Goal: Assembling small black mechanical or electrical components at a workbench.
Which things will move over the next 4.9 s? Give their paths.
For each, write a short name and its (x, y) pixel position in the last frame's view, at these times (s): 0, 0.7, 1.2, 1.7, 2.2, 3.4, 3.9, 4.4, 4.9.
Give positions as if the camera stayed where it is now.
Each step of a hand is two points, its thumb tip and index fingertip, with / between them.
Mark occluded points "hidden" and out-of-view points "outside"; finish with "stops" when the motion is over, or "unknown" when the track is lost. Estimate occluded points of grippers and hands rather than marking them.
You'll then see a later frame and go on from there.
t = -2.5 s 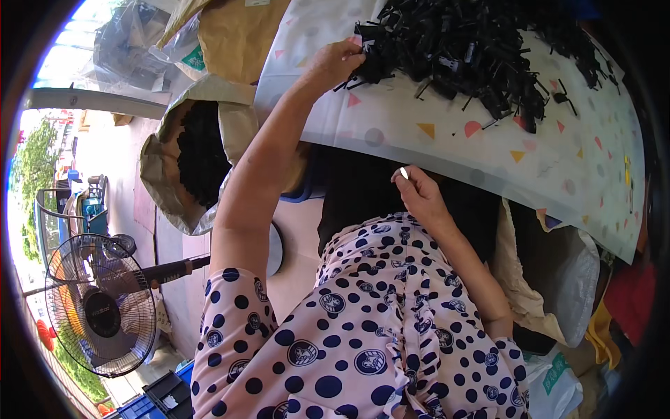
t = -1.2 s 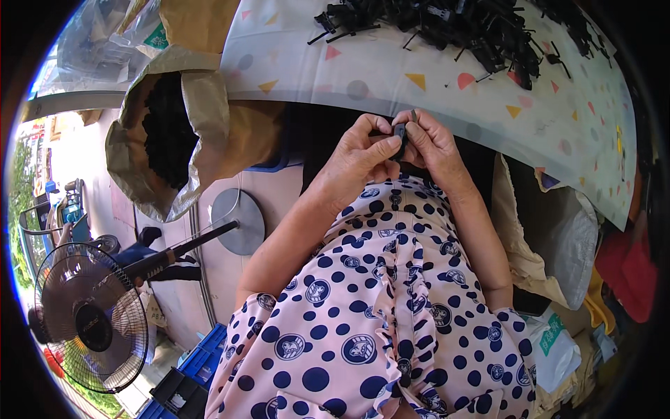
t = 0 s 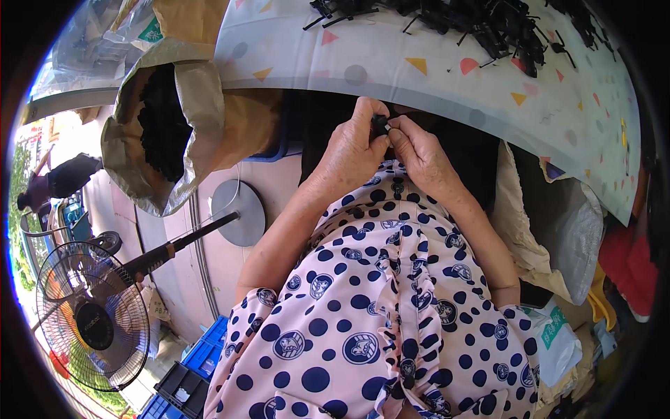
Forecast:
small metal trimming blade: (388, 127) (384, 125) (415, 114) (415, 114) (396, 119) hidden hidden (475, 66) (459, 73)
small black plastic part: (379, 126) (363, 111) (393, 133) (394, 136) (388, 120) (390, 160) (387, 164) (410, 132) (433, 105)
left hand: (382, 137)/(382, 116) (362, 108)/(363, 91) (391, 131)/(406, 112) (396, 143)/(406, 116) (387, 131)/(395, 103) (398, 127)/(403, 136) (402, 133)/(409, 133) (431, 78)/(428, 69) (444, 55)/(447, 55)
right hand: (390, 131)/(386, 135) (398, 119)/(391, 124) (409, 123)/(392, 115) (397, 127)/(390, 120) (399, 119)/(384, 110) (491, 66)/(493, 55) (488, 65)/(491, 57) (463, 70)/(468, 74) (461, 77)/(460, 75)

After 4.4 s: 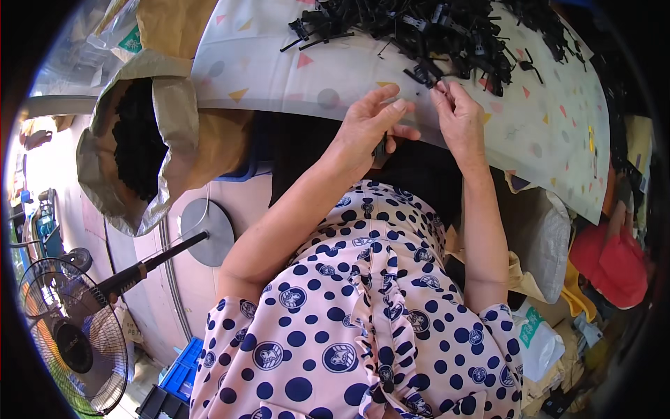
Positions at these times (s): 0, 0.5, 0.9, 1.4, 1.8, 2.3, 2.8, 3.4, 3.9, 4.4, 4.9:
small metal trimming blade: (444, 88) (429, 96) (415, 104) (394, 117) (388, 116) (402, 121) (419, 122) (382, 134) (357, 145) (372, 129) (387, 113)
small black plastic part: (380, 153) (402, 127) (383, 123) hidden hidden hidden (355, 175) hidden hidden hidden hidden
small black plastic part: (427, 75) (425, 84) (398, 81) (388, 111) (379, 118) (370, 106) (389, 135) (368, 146) (349, 144) (158, 113) hidden
left hand: (402, 102)/(399, 92) (415, 79)/(418, 79) (399, 81)/(392, 72) (390, 125)/(387, 100) (382, 130)/(385, 106) (371, 114)/(366, 86) (382, 139)/(388, 113) (370, 163)/(375, 135) (354, 156)/(351, 137) (176, 114)/(157, 104) (235, 104)/(218, 72)
right hand: (433, 92)/(437, 96) (430, 99)/(429, 97) (452, 83)/(452, 69) (398, 114)/(384, 103) (390, 117)/(379, 109) (396, 124)/(390, 118) (406, 128)/(397, 126) (380, 142)/(374, 152) (360, 148)/(353, 148) (418, 82)/(419, 63) (412, 74)/(412, 58)

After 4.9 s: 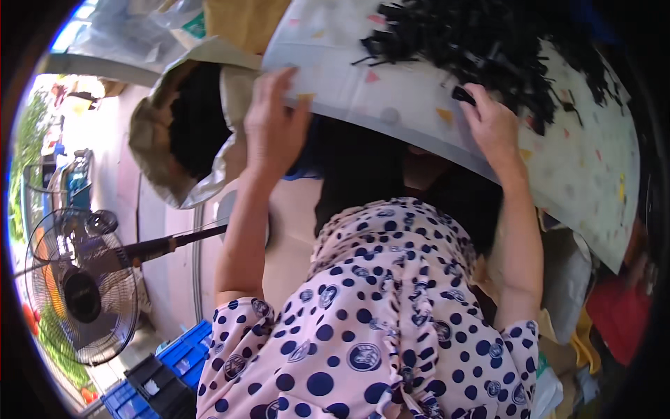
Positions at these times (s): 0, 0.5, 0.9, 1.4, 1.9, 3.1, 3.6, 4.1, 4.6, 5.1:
small metal trimming blade: (443, 138) (458, 125) (440, 131) (423, 155) (413, 155) hidden hidden (424, 169) (416, 159) (412, 160)
small black plastic part: (464, 95) (441, 134) (421, 147) (413, 154) (407, 157) (405, 184) (405, 182) (405, 179) (403, 158) (404, 161)
left hand: (306, 105)/(294, 73) (449, 159)/(450, 115) (431, 162)/(434, 130) (424, 166)/(417, 147) (407, 165)/(408, 147) (411, 179)/(420, 168) (420, 177)/(429, 168) (413, 191)/(420, 171) (402, 170)/(407, 143) (403, 170)/(412, 147)
right hand: (468, 105)/(470, 89) (446, 134)/(441, 128) (440, 138)/(428, 139) (426, 158)/(423, 163) (415, 161)/(410, 159) (415, 168)/(410, 175) (422, 163)/(415, 163) (414, 177)/(410, 175) (421, 162)/(406, 155) (412, 163)/(401, 156)

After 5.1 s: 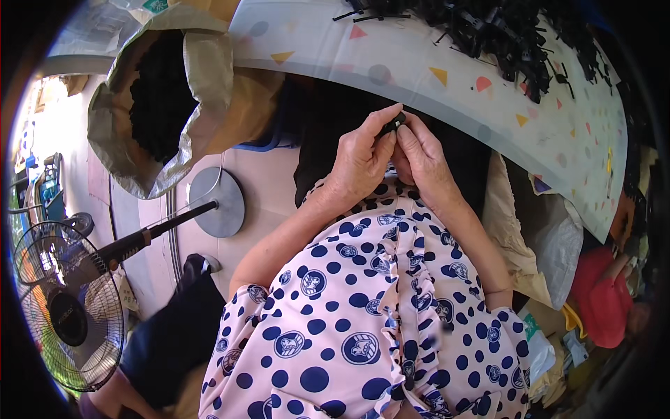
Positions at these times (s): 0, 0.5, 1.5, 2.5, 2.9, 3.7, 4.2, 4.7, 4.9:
small metal trimming blade: (399, 123) (401, 123) (558, 103) (457, 126) (422, 148) (404, 141) (402, 138) (436, 139) (431, 139)
small black plastic part: hidden hidden hidden (448, 95) (407, 142) (393, 138) (395, 141) (393, 134) (408, 157)
left hand: (389, 134)/(398, 108) (390, 131)/(402, 106) (162, 87)/(155, 68) (424, 138)/(439, 77) (394, 149)/(415, 108) (397, 154)/(399, 127) (393, 152)/(397, 129) (389, 133)/(400, 110) (408, 151)/(424, 131)
right hand: (400, 126)/(386, 118) (403, 127)/(389, 121) (549, 100)/(556, 97) (441, 128)/(438, 144) (409, 152)/(417, 169) (412, 144)/(406, 146) (404, 144)/(400, 145) (420, 143)/(410, 145) (422, 142)/(413, 133)

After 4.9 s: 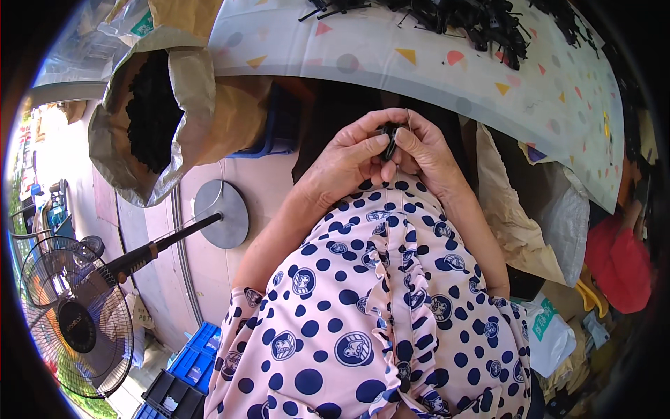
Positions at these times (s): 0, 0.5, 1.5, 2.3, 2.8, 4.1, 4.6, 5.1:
small metal trimming blade: (408, 119) (401, 114) hidden hidden hidden (389, 123) (402, 109) (410, 109)
small black plastic part: (387, 140) (388, 127) (368, 124) (348, 126) (361, 169) hidden (358, 143) (365, 168)
small black plastic part: hidden hidden hidden (394, 60) (389, 143) (384, 127) (370, 102) (390, 132)
left hand: (386, 134)/(401, 112) (388, 141)/(399, 112) (372, 134)/(378, 113) (358, 75)/(382, 77) (384, 138)/(406, 116) (384, 139)/(387, 119) (368, 107)/(371, 86) (392, 129)/(408, 114)
right hand: (399, 123)/(390, 116) (402, 120)/(388, 120) (395, 60)/(404, 56) (410, 65)/(402, 44) (416, 142)/(397, 122) (391, 132)/(386, 133) (395, 114)/(387, 112) (399, 119)/(385, 113)

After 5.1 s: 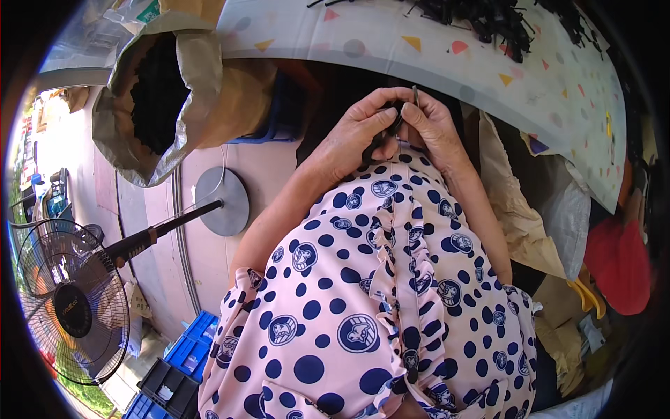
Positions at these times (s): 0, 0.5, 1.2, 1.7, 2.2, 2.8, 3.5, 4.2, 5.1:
small metal trimming blade: (415, 95) (398, 100) (375, 97) hidden hidden hidden (386, 100) (386, 99) (410, 92)
small black plastic part: (395, 116) (384, 101) (368, 102) hidden hidden hidden hidden hidden hidden
small black plastic part: hidden hidden hidden hidden hidden (395, 47) (376, 97) (379, 100) (389, 110)
left hand: (397, 114)/(412, 100) (386, 115)/(390, 91) (371, 110)/(376, 84) (174, 95)/(160, 80) (302, 52)/(298, 33) (380, 37)/(395, 34) (382, 110)/(377, 89) (377, 110)/(380, 90) (390, 109)/(401, 92)
right hand: (404, 104)/(390, 99) (405, 100)/(385, 97) (376, 97)/(364, 89) (381, 11)/(383, 2) (380, 4)/(388, 3) (412, 70)/(415, 67) (391, 102)/(387, 106) (387, 103)/(383, 103) (400, 100)/(387, 102)

